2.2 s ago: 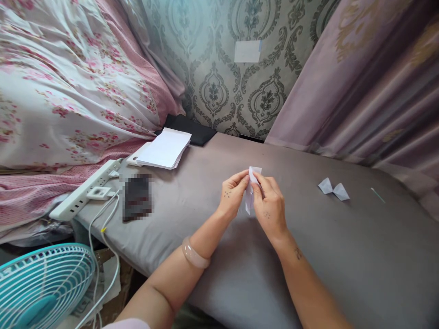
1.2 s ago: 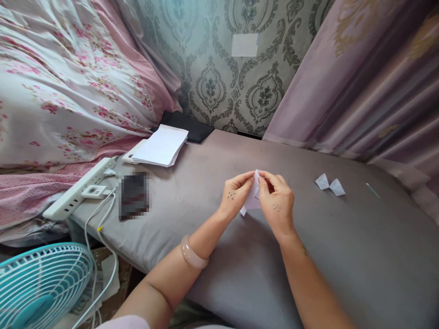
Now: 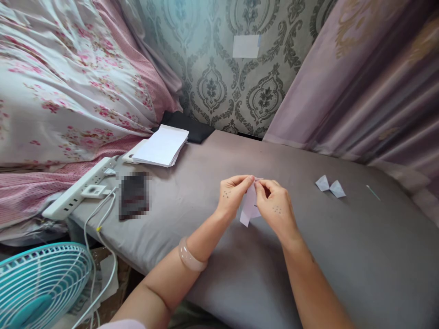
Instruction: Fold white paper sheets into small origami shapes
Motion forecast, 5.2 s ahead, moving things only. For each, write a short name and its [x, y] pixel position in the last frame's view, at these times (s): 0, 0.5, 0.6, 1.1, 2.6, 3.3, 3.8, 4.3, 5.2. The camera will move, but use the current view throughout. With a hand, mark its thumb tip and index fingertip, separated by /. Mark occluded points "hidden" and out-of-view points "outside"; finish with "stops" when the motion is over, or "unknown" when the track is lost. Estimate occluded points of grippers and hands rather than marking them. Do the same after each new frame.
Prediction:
left hand: [256, 176]/[257, 179] [247, 171]/[248, 174] [250, 172]/[251, 175] [255, 178]/[254, 178] [250, 176]/[248, 177] [251, 177]/[250, 177] [253, 178]/[250, 181] [252, 182]/[248, 185] [249, 184]/[248, 189]
right hand: [257, 183]/[252, 185] [253, 187]/[256, 182] [252, 186]/[253, 179] [253, 183]/[254, 178] [253, 188]/[246, 171] [262, 179]/[252, 175] [251, 182]/[248, 183] [248, 187]/[245, 190] [249, 193]/[248, 193]

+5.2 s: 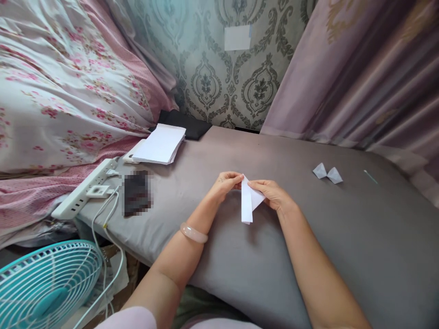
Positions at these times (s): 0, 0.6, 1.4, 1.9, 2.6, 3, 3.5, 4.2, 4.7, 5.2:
white origami paper: [250, 197] [265, 197] [268, 175] [259, 180] [244, 180] [245, 181] [247, 181] [253, 190] [255, 191] [256, 193]
left hand: [247, 175]/[246, 180] [254, 183]/[258, 183] [261, 189]/[259, 190] [255, 175]/[253, 170] [245, 164]/[244, 165] [248, 168]/[247, 161] [251, 170]/[251, 161] [259, 175]/[260, 166] stops
right hand: [247, 183]/[246, 184] [259, 180]/[256, 186] [267, 172]/[266, 164] [257, 172]/[258, 165] [251, 172]/[247, 167] [251, 172]/[249, 160] [253, 170]/[250, 160] [261, 168]/[255, 164] [264, 168]/[258, 165] [263, 167]/[259, 168]

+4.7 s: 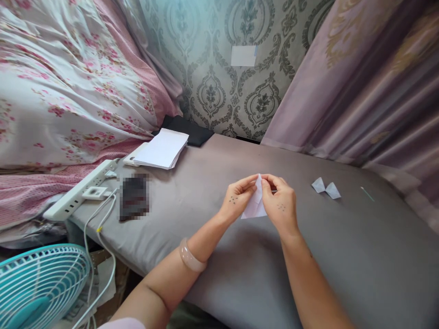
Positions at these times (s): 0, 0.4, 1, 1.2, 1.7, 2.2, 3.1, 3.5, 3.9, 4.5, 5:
white origami paper: [255, 203] [256, 205] [253, 205] [252, 204] [246, 205] [250, 206] [246, 205] [247, 204] [251, 201] [249, 201] [248, 203]
left hand: [260, 188]/[261, 177] [260, 188]/[263, 178] [257, 182]/[259, 181] [256, 181]/[256, 180] [252, 178]/[253, 180] [254, 179]/[255, 180] [251, 177]/[251, 180] [246, 175]/[247, 177] [248, 176]/[249, 177] [249, 177]/[248, 178] [251, 181]/[251, 181]
right hand: [265, 180]/[259, 177] [264, 179]/[260, 179] [260, 180]/[255, 181] [258, 180]/[253, 181] [252, 183]/[249, 181] [255, 181]/[254, 180] [250, 183]/[248, 180] [249, 184]/[255, 185] [247, 187]/[244, 182] [247, 185]/[244, 187] [251, 183]/[249, 179]

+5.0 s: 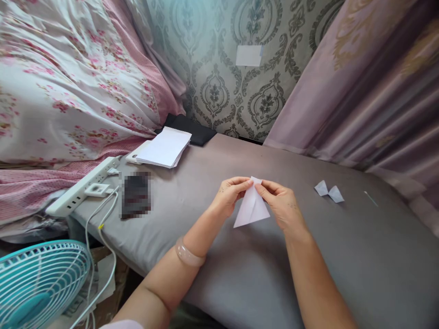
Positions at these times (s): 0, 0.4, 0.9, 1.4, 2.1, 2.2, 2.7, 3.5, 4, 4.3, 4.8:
white origami paper: [252, 206] [251, 208] [249, 208] [246, 204] [249, 207] [248, 208] [249, 215] [263, 228] [261, 229] [260, 229] [269, 217]
left hand: [255, 183]/[255, 183] [253, 183]/[251, 184] [252, 182]/[251, 183] [251, 181]/[251, 184] [254, 183]/[252, 185] [254, 183]/[250, 185] [253, 187]/[247, 192] [266, 195]/[264, 204] [269, 204]/[262, 207] [268, 203]/[261, 206] [271, 205]/[268, 205]
right hand: [255, 185]/[253, 181] [251, 187]/[251, 181] [251, 187]/[249, 180] [255, 190]/[247, 178] [254, 184]/[250, 187] [252, 185]/[249, 186] [248, 192]/[247, 195] [267, 208]/[266, 210] [265, 209]/[261, 211] [264, 211]/[260, 209] [278, 205]/[277, 202]

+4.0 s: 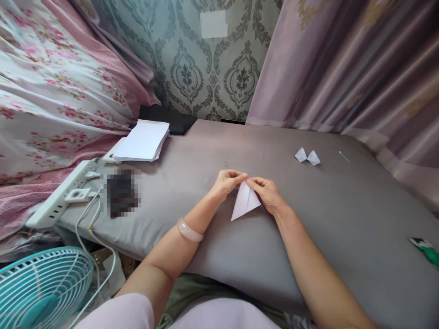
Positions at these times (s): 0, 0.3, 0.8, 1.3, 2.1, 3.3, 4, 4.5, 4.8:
white origami paper: [245, 199] [244, 199] [252, 188] [254, 185] [250, 175] [246, 180] [248, 185] [243, 184] [243, 185]
left hand: [249, 175]/[245, 179] [248, 175]/[243, 179] [250, 176]/[250, 177] [252, 185]/[252, 183] [241, 177]/[248, 169] [242, 170]/[244, 171] [241, 178]/[242, 179] [235, 179]/[235, 175] [235, 179]/[240, 180]
right hand: [246, 181]/[244, 183] [246, 183]/[244, 182] [258, 175]/[258, 172] [258, 174]/[257, 173] [256, 180]/[255, 168] [261, 188]/[251, 168] [257, 181]/[253, 182] [254, 184]/[246, 174] [252, 181]/[243, 175]

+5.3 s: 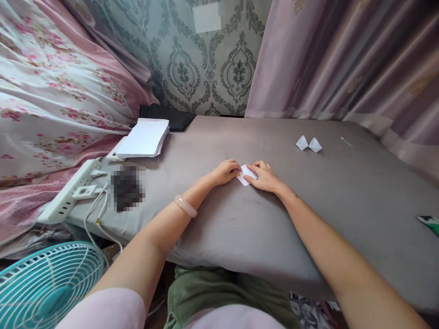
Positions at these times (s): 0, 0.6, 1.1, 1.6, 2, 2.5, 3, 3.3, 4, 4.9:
left hand: [239, 174]/[243, 173] [234, 178]/[245, 178] [236, 180]/[246, 178] [238, 177]/[242, 175] [240, 177]/[241, 177] [241, 174]/[238, 174] [237, 169]/[237, 173] [237, 171]/[238, 174] [237, 168]/[234, 171] [240, 171]/[238, 173]
right hand: [245, 176]/[246, 165] [245, 176]/[246, 165] [249, 177]/[245, 168] [252, 178]/[243, 172] [254, 180]/[244, 172] [253, 174]/[249, 177] [250, 173]/[249, 165] [251, 175]/[246, 175] [257, 169]/[259, 175] [256, 170]/[259, 175]

